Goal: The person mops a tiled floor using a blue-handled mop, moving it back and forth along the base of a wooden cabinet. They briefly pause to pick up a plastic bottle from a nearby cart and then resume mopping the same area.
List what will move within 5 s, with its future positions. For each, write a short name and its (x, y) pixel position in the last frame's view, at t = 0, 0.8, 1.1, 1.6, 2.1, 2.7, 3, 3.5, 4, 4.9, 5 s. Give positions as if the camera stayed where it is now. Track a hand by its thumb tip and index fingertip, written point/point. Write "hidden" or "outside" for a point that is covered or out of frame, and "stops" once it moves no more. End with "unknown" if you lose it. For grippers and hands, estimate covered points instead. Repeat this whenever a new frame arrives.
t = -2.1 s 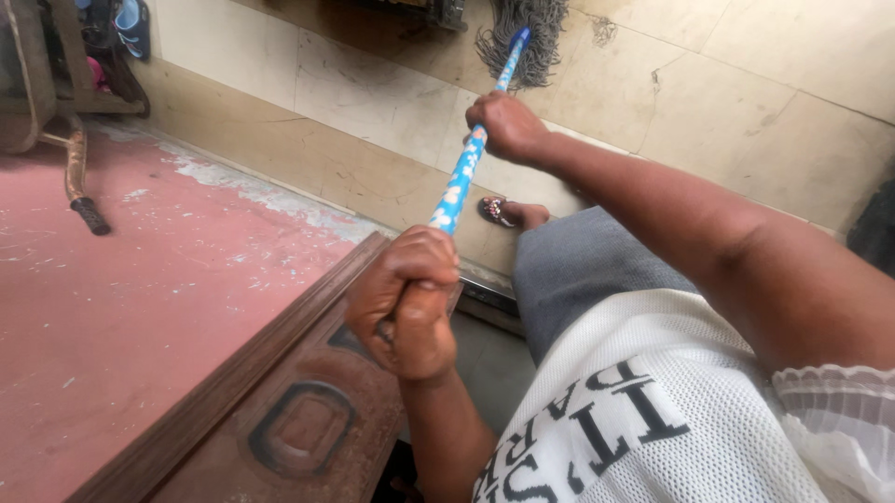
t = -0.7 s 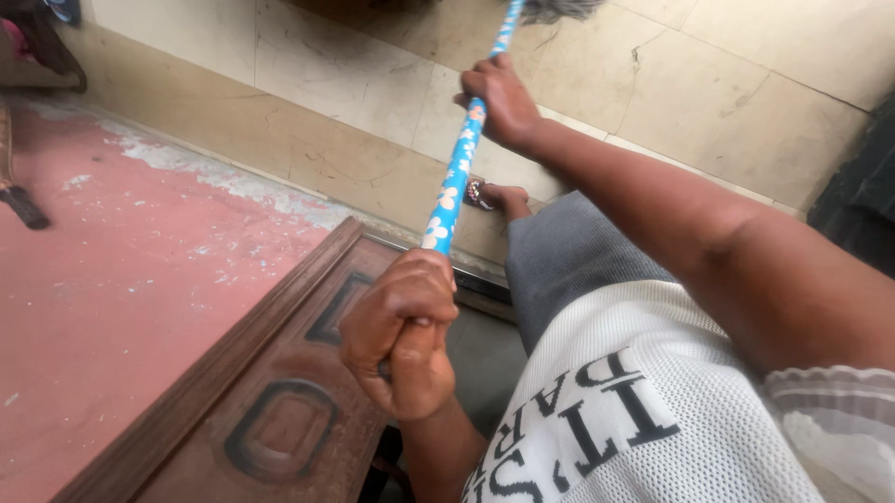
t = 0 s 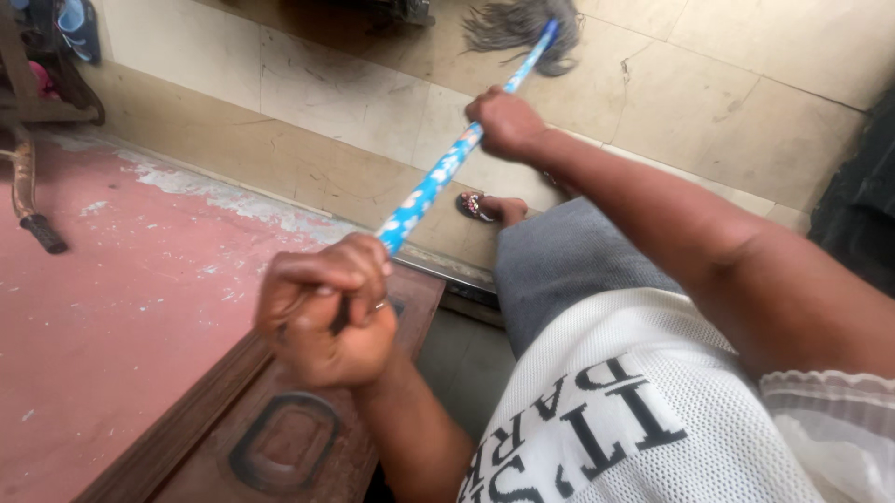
string mop with blue flower-patterned handle: (468, 140) (461, 97) (458, 79) (461, 160) (519, 123) (438, 159) (459, 105) (429, 141) (360, 172) (341, 172) (335, 182)
left hand: (334, 286)/(345, 279) (475, 273)/(492, 267) (494, 253)/(511, 251) (522, 284)/(540, 287) (442, 314)/(459, 312) (472, 304)/(481, 299) (464, 281)/(474, 274) (403, 316)/(413, 310) (330, 333)/(332, 321) (297, 374)/(316, 360) (272, 400)/(296, 389)
right hand: (485, 133)/(483, 129) (455, 95)/(461, 84) (447, 78)/(450, 64) (448, 164)/(453, 152) (525, 109)/(526, 104) (431, 158)/(435, 149) (468, 95)/(463, 90) (435, 133)/(440, 127) (393, 176)/(381, 155) (352, 167)/(363, 158) (347, 176)/(360, 168)

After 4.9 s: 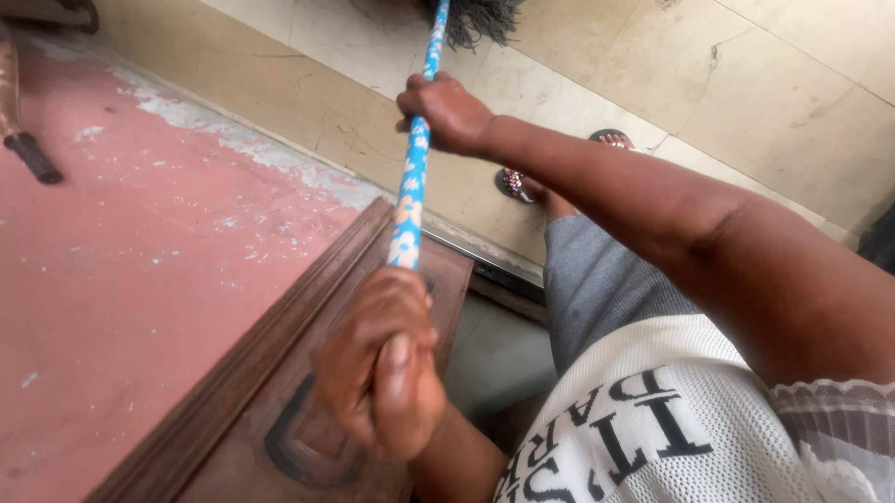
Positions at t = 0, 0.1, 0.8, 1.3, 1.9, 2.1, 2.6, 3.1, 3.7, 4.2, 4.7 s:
string mop with blue flower-patterned handle: (418, 136) (411, 145) (406, 129) (449, 191) (424, 192) (438, 209) (490, 212) (411, 273) (430, 208) (402, 247) (364, 187)
left hand: (398, 356)/(414, 343) (367, 382)/(387, 371) (400, 321)/(414, 314) (341, 383)/(364, 379) (459, 338)/(469, 334) (421, 389)/(439, 387) (435, 403)/(453, 405) (434, 421)/(452, 419) (434, 389)/(451, 385) (452, 350)/(466, 353) (364, 346)/(378, 339)
right hand: (404, 132)/(417, 124) (397, 140)/(413, 134) (402, 120)/(411, 112) (459, 166)/(469, 162) (418, 169)/(423, 161) (442, 180)/(447, 171) (491, 164)/(502, 160) (414, 245)/(417, 237) (437, 160)/(443, 158) (415, 225)/(416, 216) (384, 148)/(394, 140)

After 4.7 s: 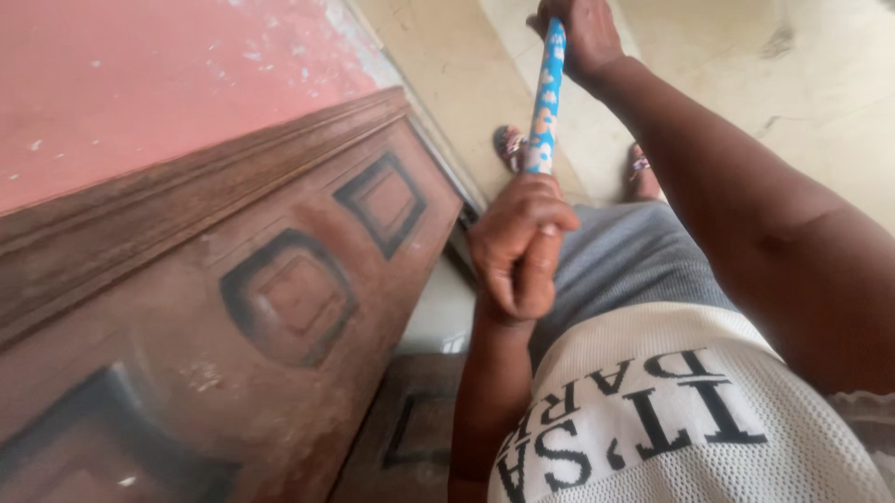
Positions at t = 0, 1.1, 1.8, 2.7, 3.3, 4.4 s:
string mop with blue flower-patterned handle: (554, 49) outside (385, 107) (599, 170) (619, 193) (571, 170)
left hand: (549, 227)/(568, 227) (456, 97)/(471, 88) (360, 266)/(378, 245) (552, 342)/(578, 342) (543, 349)/(563, 348) (553, 370)/(570, 368)
right hand: (531, 28)/(547, 28) outside (383, 112)/(392, 103) (574, 136)/(571, 131) (592, 157)/(601, 149) (539, 137)/(549, 131)

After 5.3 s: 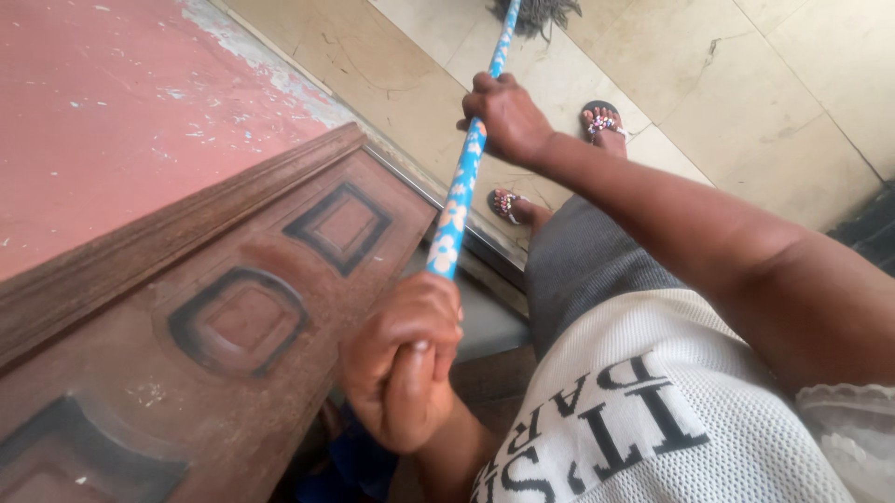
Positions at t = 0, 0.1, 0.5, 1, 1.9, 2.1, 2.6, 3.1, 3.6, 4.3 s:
string mop with blue flower-patterned handle: (474, 137) (473, 139) (435, 78) (444, 155) (445, 52) (460, 111) (427, 124) (440, 158) (403, 169) (368, 229)
left hand: (431, 349)/(450, 340) (443, 352)/(460, 339) (462, 257)/(478, 250) (340, 372)/(353, 366) (440, 256)/(454, 233) (402, 345)/(419, 323) (434, 335)/(450, 321) (373, 420)/(390, 406) (414, 389)/(424, 373) (419, 327)/(423, 317)
right hand: (466, 130)/(476, 123) (463, 128)/(474, 120) (420, 69)/(428, 57) (443, 151)/(455, 140) (426, 60)/(439, 47) (442, 110)/(460, 101) (415, 107)/(427, 102) (445, 134)/(453, 124) (405, 139)/(413, 131) (365, 214)/(338, 207)

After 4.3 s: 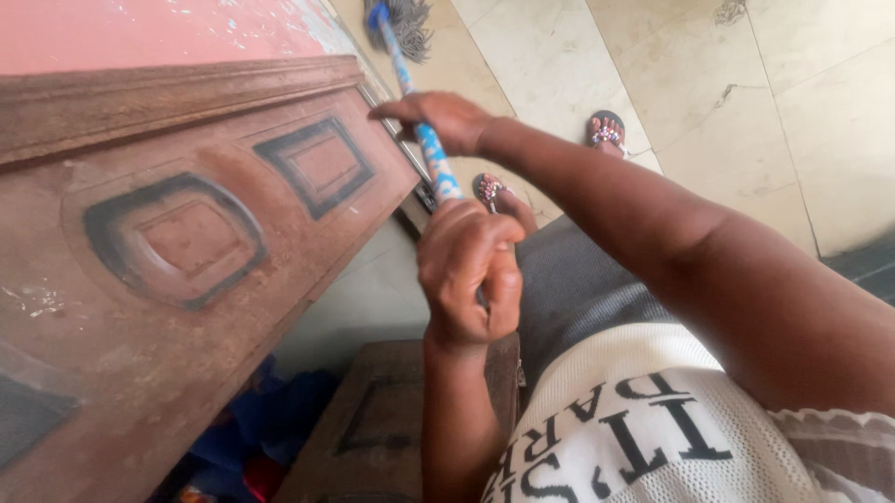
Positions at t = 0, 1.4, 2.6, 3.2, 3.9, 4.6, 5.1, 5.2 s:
string mop with blue flower-patterned handle: (428, 140) (359, 155) (374, 158) (365, 160) (363, 173) (478, 128) (391, 160) (397, 156)
left hand: (503, 245)/(510, 235) (391, 265)/(402, 257) (396, 288)/(411, 286) (367, 304)/(382, 305) (238, 317)/(253, 308) (352, 286)/(369, 286) (363, 301)/(386, 296) (373, 296)/(394, 288)
right hand: (402, 137)/(375, 118) (353, 144)/(352, 131) (368, 146)/(377, 137) (363, 146)/(374, 139) (384, 167)/(368, 152) (469, 114)/(469, 109) (385, 152)/(382, 147) (391, 146)/(388, 140)

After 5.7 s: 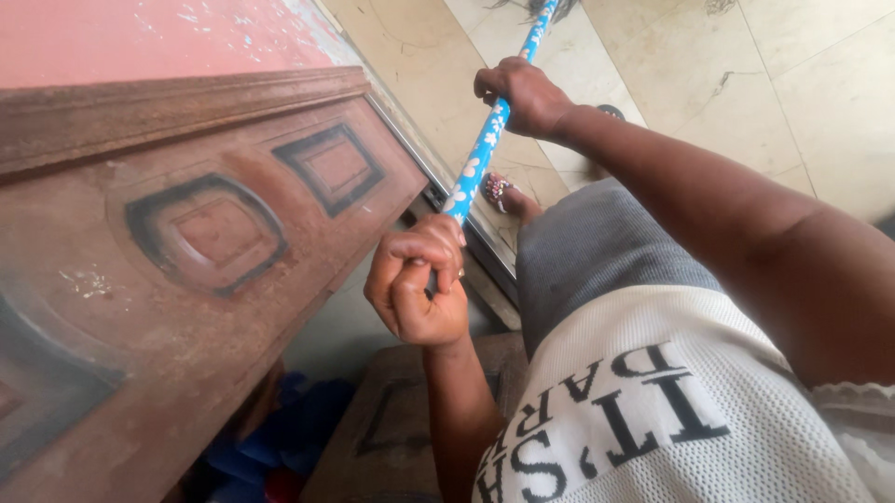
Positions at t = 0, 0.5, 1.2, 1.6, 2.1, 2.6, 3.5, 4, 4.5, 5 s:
string mop with blue flower-patterned handle: (498, 117) (409, 171) (504, 110) (437, 174) (422, 218) (503, 217) (532, 187) (457, 219) (513, 174) (507, 187)
left hand: (422, 262)/(438, 260) (418, 320)/(429, 312) (437, 262)/(456, 261) (390, 332)/(407, 324) (394, 365)/(411, 362) (391, 479)/(416, 466) (486, 364)/(509, 360) (487, 357)/(501, 348) (464, 339)/(484, 337) (475, 355)/(494, 356)
right hand: (493, 106)/(487, 97) (393, 161)/(391, 157) (500, 96)/(495, 88) (424, 162)/(420, 155) (417, 196)/(409, 185) (481, 174)/(485, 165) (511, 159)/(508, 152) (434, 204)/(429, 198) (494, 152)/(494, 145) (479, 166)/(478, 159)

